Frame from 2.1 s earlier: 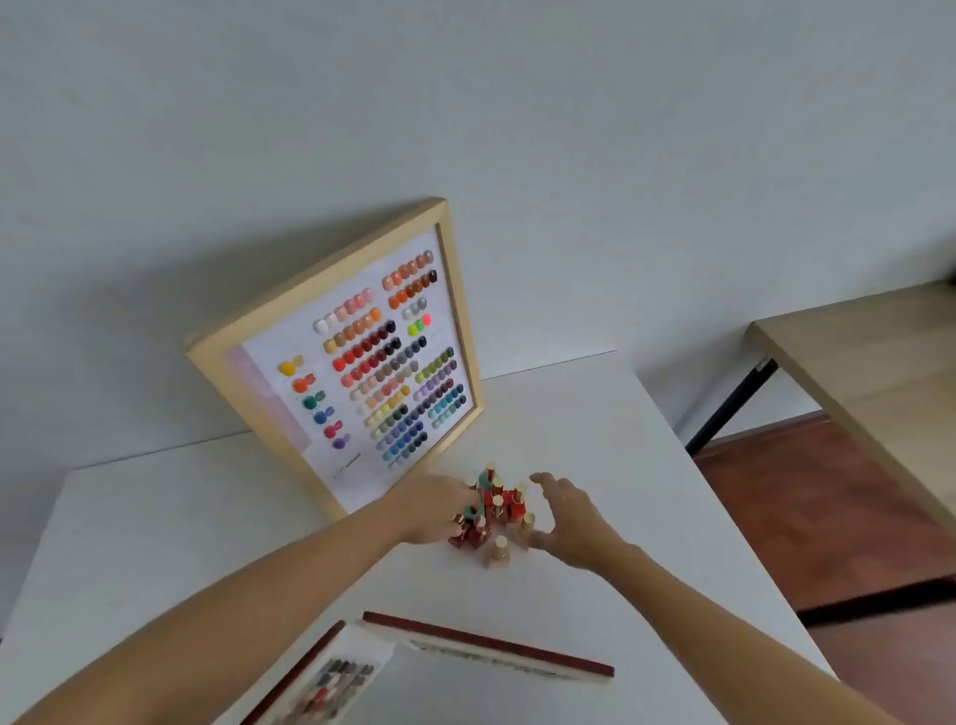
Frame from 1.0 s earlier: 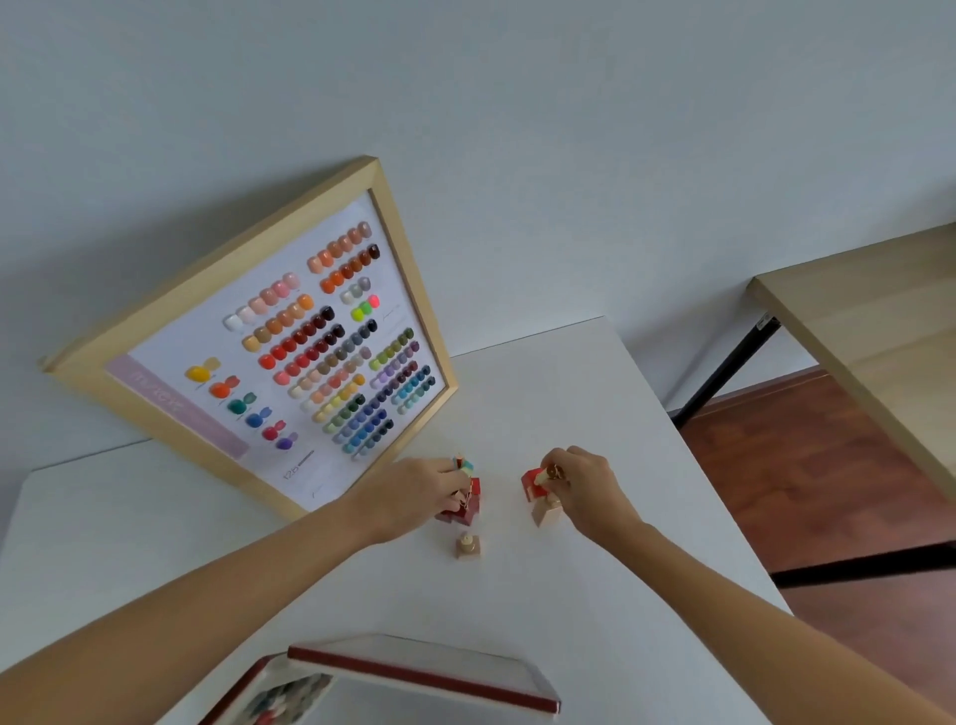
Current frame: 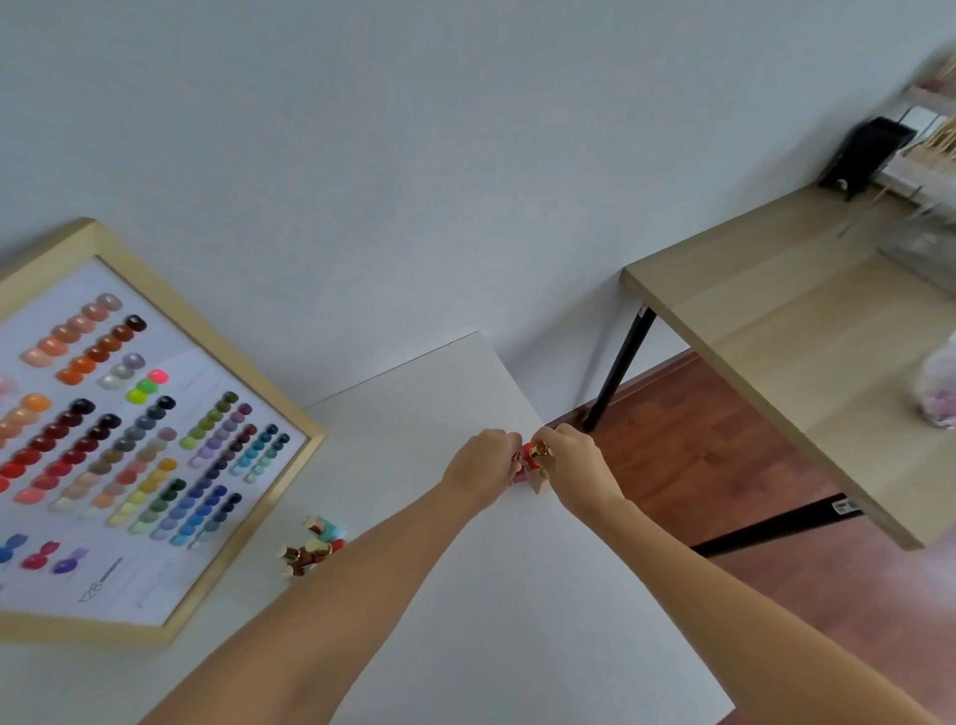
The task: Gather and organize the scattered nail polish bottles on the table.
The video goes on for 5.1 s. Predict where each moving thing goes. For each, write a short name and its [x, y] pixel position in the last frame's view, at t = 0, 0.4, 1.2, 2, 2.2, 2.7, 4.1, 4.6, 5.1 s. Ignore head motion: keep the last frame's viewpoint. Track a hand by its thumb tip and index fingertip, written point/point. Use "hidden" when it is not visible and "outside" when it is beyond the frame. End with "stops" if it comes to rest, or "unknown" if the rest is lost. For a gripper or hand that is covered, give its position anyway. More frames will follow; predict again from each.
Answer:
orange-red nail polish bottle: [337, 549] [337, 549] [337, 549] [334, 550] [331, 551] [408, 539] [551, 493] stops
dusty pink nail polish bottle: hidden hidden [284, 566] [284, 568] [284, 569] [340, 546] hidden hidden hidden
dusty pink nail polish bottle: hidden hidden [319, 583] [320, 570] [345, 568] [406, 565] [560, 511] stops
turquoise nail polish bottle: hidden [301, 577] [301, 577] [303, 576] [293, 588] [346, 567] [530, 510] [519, 513] [507, 516]
left hand: [509, 454]/[504, 463] [514, 461]/[512, 452] [258, 560]/[276, 516] [299, 569]/[307, 552] [293, 574]/[300, 559] [345, 554]/[351, 534] [527, 513]/[541, 486] [370, 501]/[378, 473] [294, 544]/[318, 502]
right hand: [547, 458]/[538, 449] [543, 464]/[533, 433] [385, 579]/[379, 547] [306, 563]/[303, 536] [310, 556]/[306, 540] [410, 543]/[398, 539] [558, 507]/[553, 474] [488, 553]/[487, 513] [322, 641]/[308, 603]

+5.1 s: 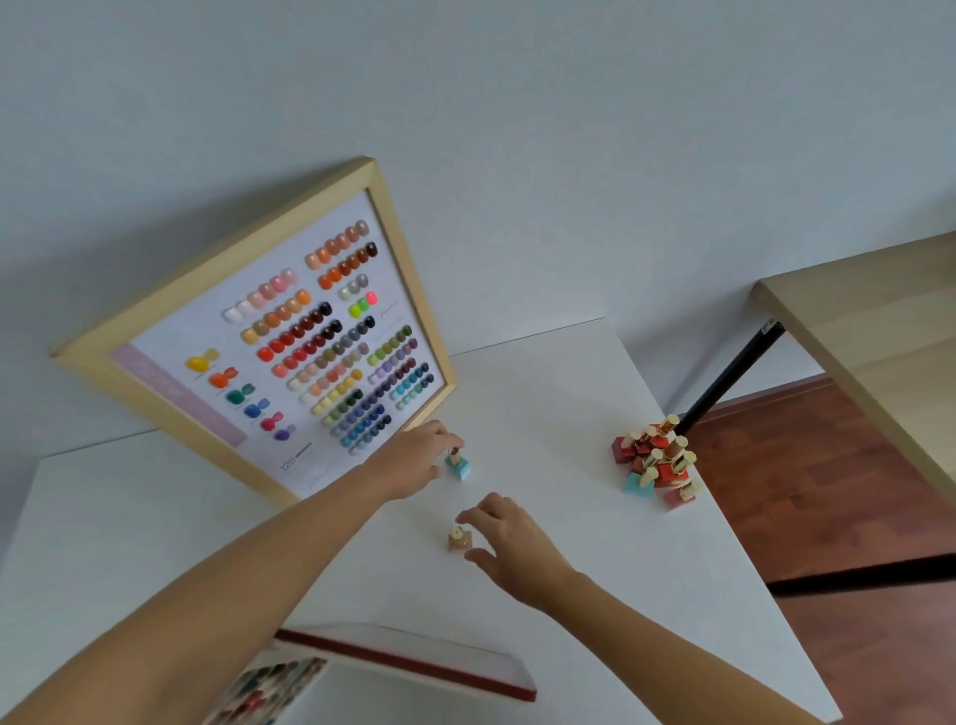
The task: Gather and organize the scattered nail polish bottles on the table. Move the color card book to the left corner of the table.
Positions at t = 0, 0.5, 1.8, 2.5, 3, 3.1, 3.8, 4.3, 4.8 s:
red-covered color card book: [321, 662] [321, 662] [321, 662] [321, 662] [321, 662] [321, 662] [316, 667] [157, 661] outside
turquoise nail polish bottle: [460, 466] [462, 470] [642, 504] [643, 504] hidden hidden hidden hidden hidden
beige nail polish bottle: [460, 538] [467, 538] [689, 516] [690, 517] hidden hidden hidden hidden hidden
left hand: [442, 465]/[463, 434] [463, 454]/[468, 448] [662, 498]/[656, 488] [667, 504]/[662, 479] [534, 486]/[527, 443] [458, 515]/[452, 464] outside/[177, 711] outside outside
right hand: [466, 546]/[455, 514] [475, 530]/[468, 522] [710, 517]/[702, 499] [706, 513]/[702, 491] [632, 506]/[625, 491] [584, 526]/[571, 516] [418, 673]/[404, 666] [200, 636]/[208, 609] outside

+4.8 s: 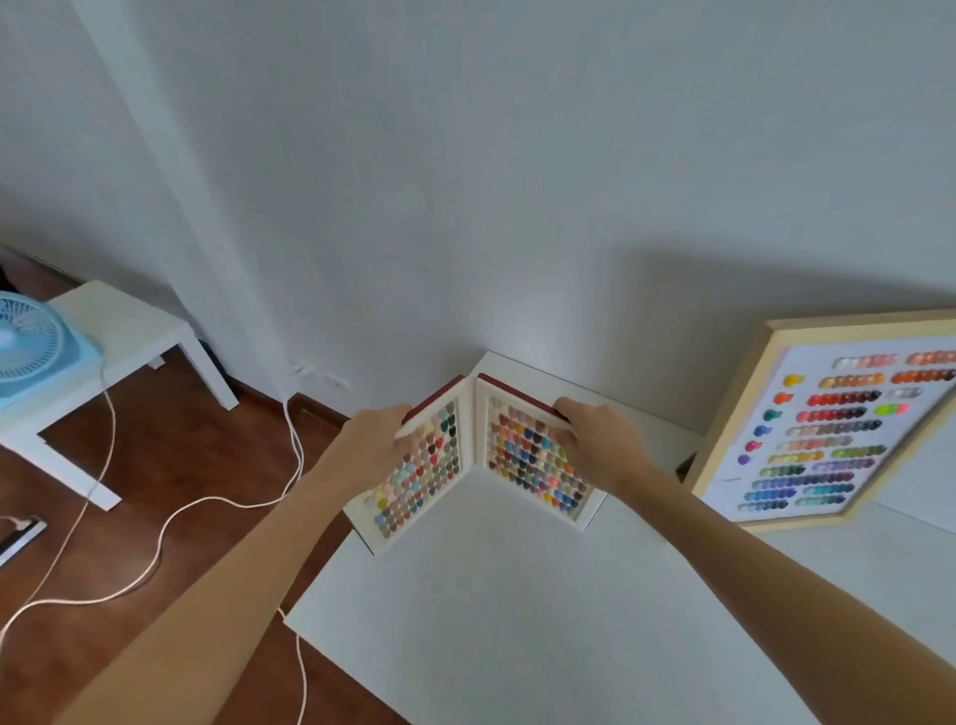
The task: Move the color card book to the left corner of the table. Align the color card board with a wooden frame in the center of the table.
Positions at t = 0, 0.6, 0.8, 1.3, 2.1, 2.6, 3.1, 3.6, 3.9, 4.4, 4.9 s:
wooden-framed color chart: [829, 428] [829, 428] [829, 428] [829, 428] [811, 426] [806, 425] [803, 413] [804, 400] stops
red-covered color card book: [475, 445] [449, 430] [451, 430] [429, 430] stops
left hand: [419, 433]/[416, 432] [403, 415]/[394, 415] [412, 412]/[397, 407] [546, 405]/[531, 369] [759, 443]/[733, 375] [744, 407]/[729, 347] [721, 379]/[719, 323] [723, 368]/[724, 313] [721, 370]/[720, 315] [724, 374]/[720, 315] [724, 385]/[717, 318]
right hand: [548, 423]/[547, 420] [512, 401]/[510, 393] [511, 403]/[514, 389] [621, 413]/[621, 394] [943, 484]/[942, 465] [947, 442]/outside [919, 461]/outside [915, 452]/outside [916, 455]/outside [932, 461]/outside [930, 475]/outside

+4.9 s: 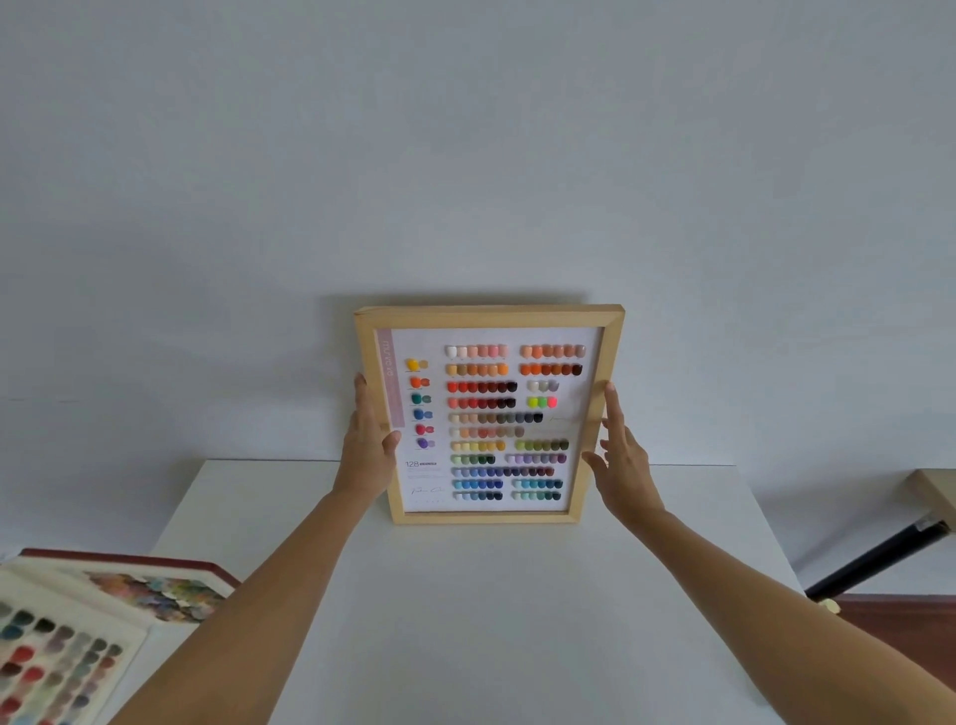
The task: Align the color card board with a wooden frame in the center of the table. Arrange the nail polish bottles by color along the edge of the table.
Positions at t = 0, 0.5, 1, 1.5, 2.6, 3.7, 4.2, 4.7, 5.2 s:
pair of dark red nail polish bottles: hidden hidden [759, 619] [759, 619] [745, 620] [712, 507] [715, 475] [725, 471] [720, 468]
orange-red nail polish bottle: hidden hidden [805, 618] [805, 618] [815, 625] [763, 500] [736, 461] stops
left hand: [401, 432]/[364, 370] [421, 449]/[385, 400] [635, 584]/[638, 544] [790, 617]/[797, 585] [754, 591]/[771, 601] [723, 492]/[727, 490] [730, 464]/[731, 458] [738, 475]/[747, 450] [820, 629]/[845, 623]
right hand: [582, 449]/[607, 388] [652, 499]/[664, 441] [893, 616]/[869, 596] [869, 625]/[837, 595] [842, 623]/[834, 606] [794, 489]/[786, 481] [761, 453]/[752, 445] [773, 463]/[771, 456] [862, 639]/[870, 638]

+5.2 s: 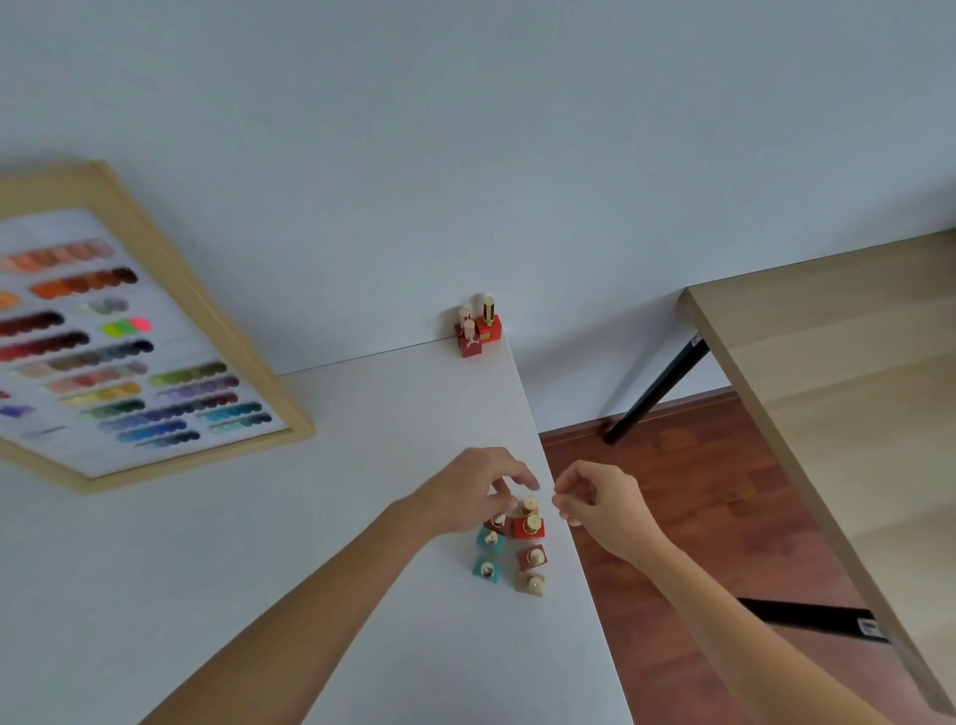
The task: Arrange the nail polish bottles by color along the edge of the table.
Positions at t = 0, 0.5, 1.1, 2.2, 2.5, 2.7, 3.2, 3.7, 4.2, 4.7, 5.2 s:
beige nail polish bottle: [527, 507] [519, 500] [442, 466] [447, 331] stops
orange-red nail polish bottle: [529, 526] [529, 526] [520, 473] [492, 337] stops
dusty pink nail polish bottle: [497, 522] [497, 522] [497, 522] [497, 522] [497, 522] [497, 522] [497, 522] [497, 522] [497, 522] [502, 520] [499, 493]
dusty pink nail polish bottle: [532, 558] [532, 558] [532, 558] [532, 558] [532, 558] [532, 558] [532, 558] [526, 545] [513, 551] [514, 536] [506, 509]
turquoise nail polish bottle: [490, 540] [490, 540] [490, 540] [490, 540] [490, 540] [490, 540] [490, 540] [491, 554] [483, 556] [485, 545] [452, 524]
turquoise nail polish bottle: [487, 568] [487, 568] [487, 568] [487, 568] [487, 568] [487, 568] [487, 568] [493, 570] [473, 566] [483, 566] [454, 542]
left hand: [514, 499]/[537, 488] [510, 484]/[523, 473] [425, 455]/[436, 442] [427, 329]/[442, 318] [439, 338]/[449, 311] [464, 411]/[474, 384] [486, 573]/[510, 503] [504, 579]/[494, 535] [480, 569]/[478, 544] [488, 579]/[482, 533] [465, 551]/[456, 514]
right hand: [557, 497]/[558, 497] [549, 531]/[548, 519] [528, 462]/[527, 450] [502, 327]/[496, 319] [504, 341]/[509, 323] [525, 411]/[516, 400] [545, 571]/[527, 540] [527, 553]/[523, 546] [509, 559]/[515, 513] [512, 554]/[502, 515] [502, 528]/[500, 496]

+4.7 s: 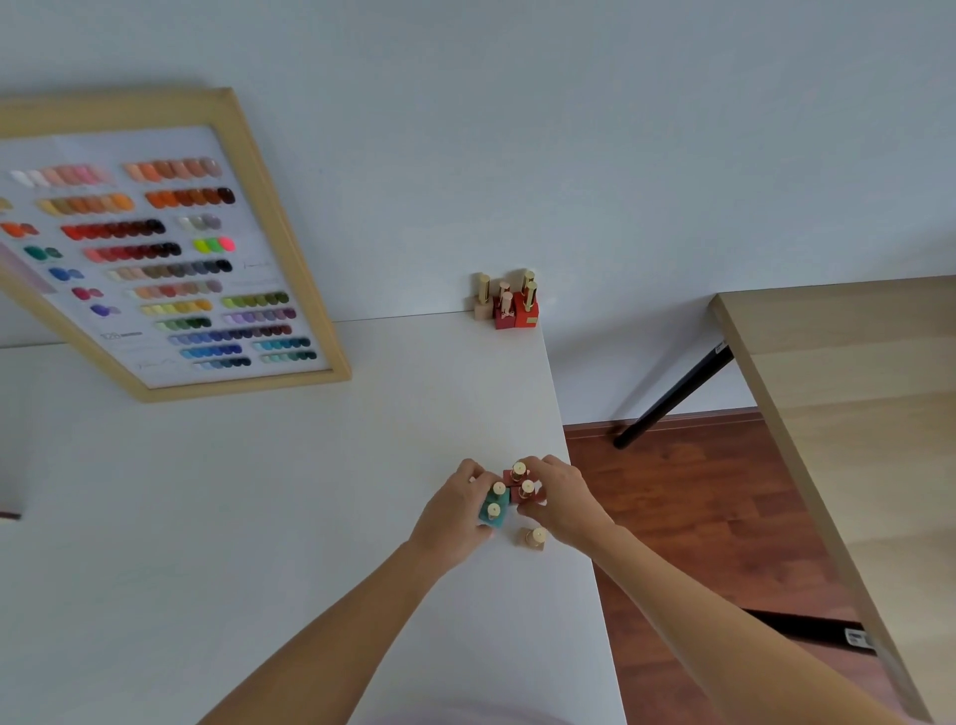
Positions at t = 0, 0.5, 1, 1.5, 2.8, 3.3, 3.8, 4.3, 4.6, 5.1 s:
dusty pink nail polish bottle: [515, 475] [515, 451] [468, 352] [461, 319] [465, 300] stops
dusty pink nail polish bottle: [524, 492] [520, 467] [472, 364] [465, 332] [466, 317] stops
turquoise nail polish bottle: [497, 495] [470, 471] [440, 351] [438, 321] [445, 305] stops
turquoise nail polish bottle: [493, 514] [469, 489] [439, 365] [439, 335] [446, 320] stops
beige nail polish bottle: [533, 537] [533, 537] [533, 537] [533, 537] [533, 537] [533, 537] [504, 384] [483, 318] [482, 313] [479, 312]
left hand: [496, 526]/[496, 484] [478, 497]/[473, 464] [448, 374]/[440, 345] [451, 346]/[438, 314] [458, 334]/[441, 323] [434, 411]/[427, 391] [432, 417]/[429, 396] stops
right hand: [521, 506]/[516, 471] [515, 483]/[516, 454] [466, 376]/[473, 355] [461, 339]/[464, 315] [485, 335]/[485, 329] [571, 534]/[521, 508] [517, 373]/[512, 362] [499, 306]/[488, 301] [502, 294]/[488, 289] [536, 312]/[520, 305]

